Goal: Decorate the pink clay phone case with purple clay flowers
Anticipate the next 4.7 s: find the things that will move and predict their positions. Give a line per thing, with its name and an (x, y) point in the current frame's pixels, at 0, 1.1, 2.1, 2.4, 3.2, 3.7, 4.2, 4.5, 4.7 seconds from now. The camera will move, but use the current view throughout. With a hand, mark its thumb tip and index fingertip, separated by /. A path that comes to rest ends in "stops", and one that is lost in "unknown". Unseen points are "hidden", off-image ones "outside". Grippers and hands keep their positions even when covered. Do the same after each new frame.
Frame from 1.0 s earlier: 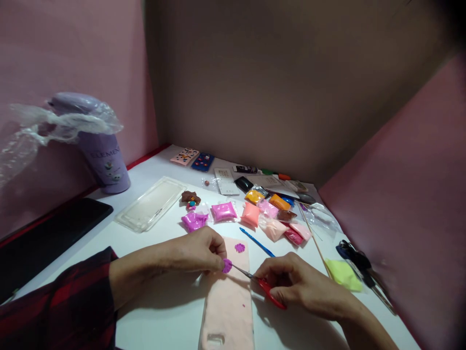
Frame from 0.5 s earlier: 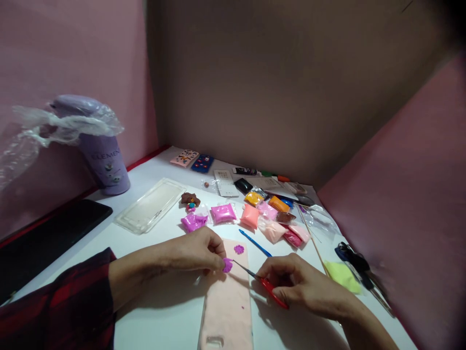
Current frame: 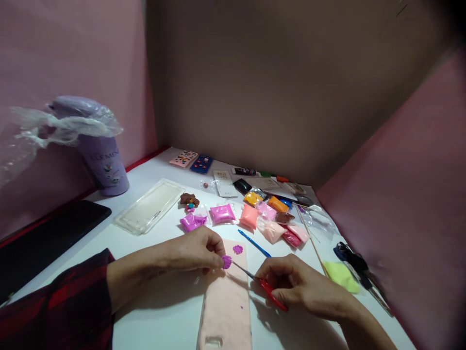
red-handled scissors: (261, 282) (260, 282) (251, 272) stops
purple clay flower: (226, 262) (227, 262) (230, 237) (230, 236) (230, 240) (228, 243) (229, 239) stops
left hand: (225, 267)/(221, 266) (227, 266)/(223, 266) (232, 239)/(229, 247) (232, 239)/(228, 248) (230, 237)/(224, 242) (228, 243)/(222, 245) (228, 238)/(222, 240) (230, 239)/(224, 242) (230, 239)/(226, 241)
right hand: (277, 301)/(263, 295) (275, 301)/(263, 295) (252, 287)/(249, 281) (252, 287)/(249, 278) (259, 287)/(250, 278) (262, 287)/(253, 279) (261, 292)/(254, 283) (254, 290)/(251, 283) (254, 287)/(251, 280)

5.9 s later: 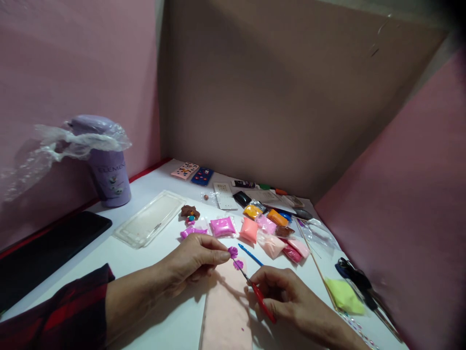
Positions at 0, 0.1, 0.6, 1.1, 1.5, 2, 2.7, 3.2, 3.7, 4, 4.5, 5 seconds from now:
purple clay flower: (233, 252) (233, 252) (232, 251) (231, 252) (230, 254) (227, 262) (225, 268) (223, 260) (224, 261) (225, 262) (225, 262) (226, 258)
left hand: (232, 253)/(227, 257) (232, 254)/(228, 257) (232, 253)/(227, 257) (231, 258)/(226, 256) (230, 263)/(226, 258) (228, 259)/(225, 262) (225, 269)/(221, 265) (221, 264)/(217, 261) (223, 266)/(219, 263) (225, 265)/(221, 261) (225, 266)/(220, 262) (226, 260)/(216, 260)
right hand: (259, 305)/(253, 297) (259, 304)/(253, 295) (260, 303)/(253, 295) (260, 298)/(254, 293) (261, 300)/(254, 296) (265, 298)/(252, 294) (267, 297)/(251, 291) (259, 309)/(249, 297) (254, 312)/(251, 307) (257, 312)/(251, 308) (259, 307)/(251, 306) (254, 311)/(251, 309)

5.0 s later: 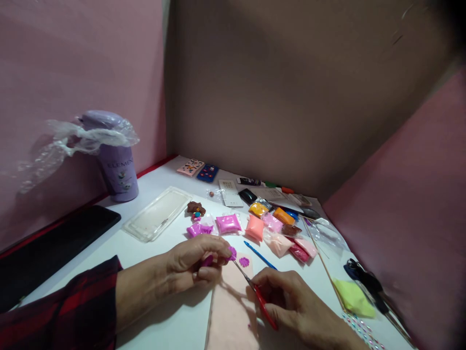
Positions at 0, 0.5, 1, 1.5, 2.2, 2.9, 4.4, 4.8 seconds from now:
red-handled scissors: (256, 290) (255, 289) (257, 290) (256, 290) (261, 290) (271, 266) (279, 281) (279, 281)
long wooden skewer: (324, 263) (324, 263) (324, 263) (324, 263) (324, 263) (324, 263) (349, 241) (337, 235)
right hand: (261, 308)/(257, 305) (263, 310)/(258, 305) (264, 314)/(257, 305) (266, 310)/(256, 302) (270, 311)/(262, 304) (282, 271)/(269, 270) (338, 230)/(324, 226) (365, 268)/(335, 224)

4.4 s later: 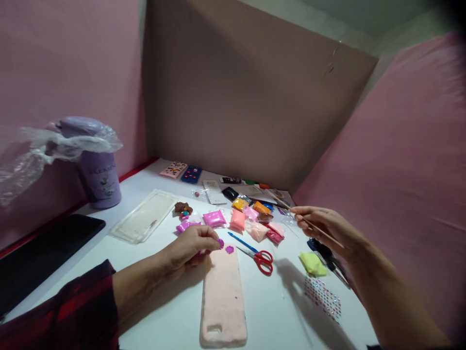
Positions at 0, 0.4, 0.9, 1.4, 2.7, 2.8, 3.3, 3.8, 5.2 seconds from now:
purple clay flower: (221, 244) (220, 243) (220, 244) (221, 244) (221, 244) (221, 244) (221, 242) (222, 242) (217, 255)
long wooden skewer: (304, 220) (290, 212) (311, 198) (311, 214) (295, 267) (295, 267) (290, 269) (289, 270) (300, 247)
left hand: (223, 244)/(216, 243) (223, 244)/(215, 244) (222, 245)/(216, 244) (223, 245)/(217, 244) (223, 244)/(220, 244) (222, 244)/(219, 244) (223, 243)/(221, 244) (220, 244)/(222, 243) (212, 242)/(216, 242)
right hand: (298, 213)/(289, 211) (309, 233)/(291, 206) (291, 201)/(287, 206) (267, 221)/(263, 224) (248, 254)/(239, 248) (249, 254)/(239, 248) (248, 257)/(238, 250) (249, 256)/(239, 250) (238, 253)/(230, 254)

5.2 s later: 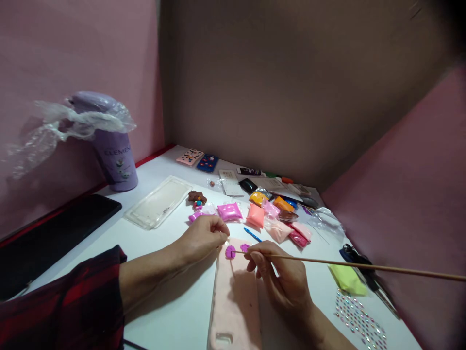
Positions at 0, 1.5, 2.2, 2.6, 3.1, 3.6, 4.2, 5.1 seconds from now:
long wooden skewer: (349, 264) (348, 256) (348, 253) (348, 254) (347, 254) (339, 249) (336, 249) (335, 253)
left hand: (226, 238)/(230, 237) (230, 249)/(232, 252) (225, 245)/(228, 248) (226, 244)/(229, 246) (225, 242)/(230, 242) (225, 244)/(230, 243) stops

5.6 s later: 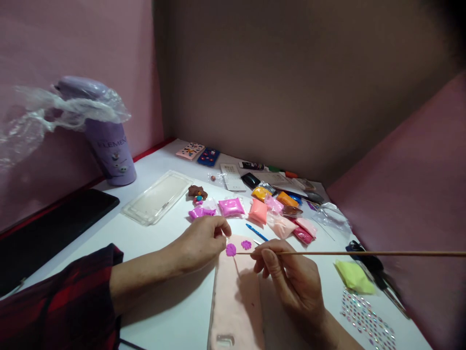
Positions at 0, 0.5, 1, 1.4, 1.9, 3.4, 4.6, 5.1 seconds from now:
purple clay flower: (231, 250) (231, 250) (239, 246) (239, 241) (242, 240) (243, 244) stops
long wooden skewer: (349, 254) (263, 245) (267, 242) (377, 258) (378, 296) (362, 299) stops
pink clay phone case: (237, 295) (237, 295) (237, 289) (238, 282) stops
left hand: (225, 238)/(230, 239) (217, 231)/(221, 234) (240, 245)/(235, 233) (236, 267)/(236, 256) (236, 266)/(245, 256) (238, 272)/(252, 260) (237, 271)/(247, 261) (234, 272)/(245, 262)
right hand: (266, 254)/(254, 256) (258, 253)/(260, 280) (258, 260)/(264, 288) (317, 266)/(297, 279) (288, 265)/(285, 266) (278, 260)/(269, 255) (280, 263)/(269, 259) (279, 263)/(270, 259)

